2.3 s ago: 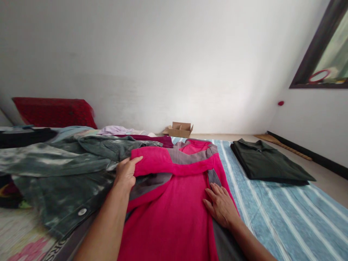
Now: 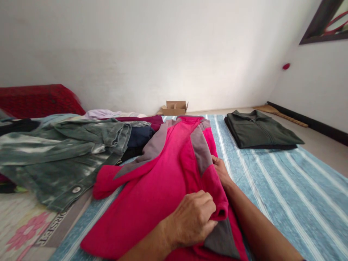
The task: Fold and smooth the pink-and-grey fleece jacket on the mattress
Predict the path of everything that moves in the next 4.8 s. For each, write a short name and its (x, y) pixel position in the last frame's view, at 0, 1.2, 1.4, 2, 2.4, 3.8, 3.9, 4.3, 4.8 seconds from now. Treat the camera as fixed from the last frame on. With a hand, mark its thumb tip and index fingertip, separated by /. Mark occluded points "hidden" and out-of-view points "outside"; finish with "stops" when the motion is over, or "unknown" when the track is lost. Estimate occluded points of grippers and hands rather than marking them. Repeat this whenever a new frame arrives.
pink-and-grey fleece jacket: (170, 185) (171, 161) (172, 160) (176, 157) (175, 159) (173, 187) (174, 187) (170, 187) (169, 185)
left hand: (215, 223)/(213, 219) (206, 142)/(201, 136) (206, 140)/(201, 137) (207, 134)/(201, 130) (208, 134)/(202, 130) (208, 160)/(206, 152) stops

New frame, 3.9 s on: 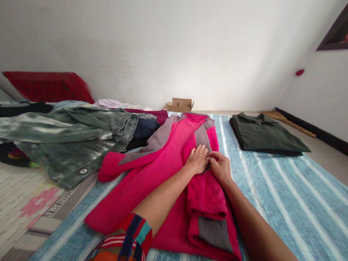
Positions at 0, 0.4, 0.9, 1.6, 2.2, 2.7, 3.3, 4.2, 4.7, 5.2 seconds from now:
pink-and-grey fleece jacket: (173, 180) (170, 179) (169, 178) (168, 177) (167, 176) (168, 179) (170, 181) (170, 183) (168, 182) (164, 178)
left hand: (209, 158)/(208, 150) (210, 158)/(207, 150) (210, 157)/(207, 150) (207, 159)/(204, 152) (201, 166)/(201, 158) unknown
right hand: (210, 158)/(206, 156) (204, 174)/(199, 175) (194, 189)/(196, 176) (192, 189)/(194, 176) (191, 189)/(193, 175) (190, 193)/(192, 178) (187, 202)/(191, 180) (187, 205)/(193, 180) (186, 206)/(195, 180) (185, 204)/(193, 173)

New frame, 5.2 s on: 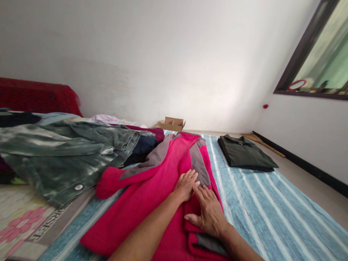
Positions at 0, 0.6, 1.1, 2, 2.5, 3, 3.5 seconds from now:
left hand: (198, 182)/(198, 174) (197, 186)/(195, 178) (197, 196)/(194, 184) (195, 209)/(192, 189) stops
right hand: (186, 218)/(193, 186) (186, 216)/(193, 188) (186, 217)/(192, 189) (185, 184)/(188, 173) (181, 167)/(188, 158) stops

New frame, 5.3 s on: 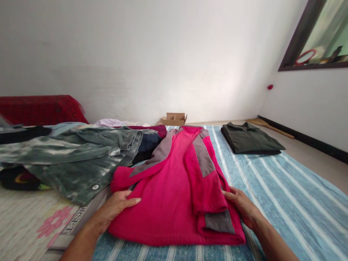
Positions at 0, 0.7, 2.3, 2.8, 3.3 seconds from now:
pink-and-grey fleece jacket: (177, 187) (177, 188) (195, 197) (190, 198) (186, 183)
left hand: (142, 199)/(142, 198) (125, 215)/(126, 199) (156, 236)/(154, 220) (151, 213)/(151, 207) (151, 204)/(152, 202)
right hand: (219, 192)/(215, 189) (222, 192)/(215, 191) (244, 206)/(237, 197) (218, 189)/(217, 181) (164, 192)/(168, 177)

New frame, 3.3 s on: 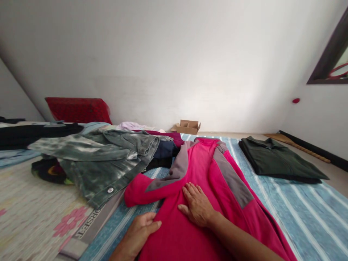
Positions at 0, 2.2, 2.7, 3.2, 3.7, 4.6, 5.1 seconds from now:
pink-and-grey fleece jacket: (202, 199) (198, 179) (199, 181) (199, 181) (199, 181) (202, 186) (204, 187)
left hand: (165, 220)/(166, 216) (161, 144)/(157, 143) (180, 165)/(175, 171) (170, 158)/(170, 161) (174, 161)/(169, 156) (175, 174)/(174, 173) (176, 180)/(173, 179)
right hand: (178, 206)/(182, 188) (186, 170)/(186, 170) (186, 171)/(186, 171) (186, 171)/(186, 168) (182, 173)/(185, 165) stops

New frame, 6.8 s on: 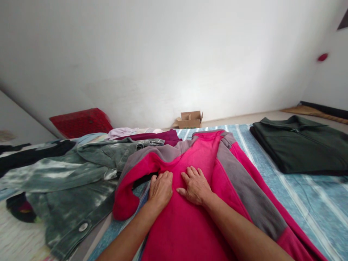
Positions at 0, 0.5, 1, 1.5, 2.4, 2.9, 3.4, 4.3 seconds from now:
pink-and-grey fleece jacket: (200, 196) (198, 191) stops
left hand: (169, 183)/(173, 177) (179, 155)/(185, 153) (180, 148)/(180, 145) (179, 146)/(180, 146) (176, 140)/(178, 140) (176, 142)/(178, 144) (184, 147)/(184, 150) (184, 160)/(187, 149)

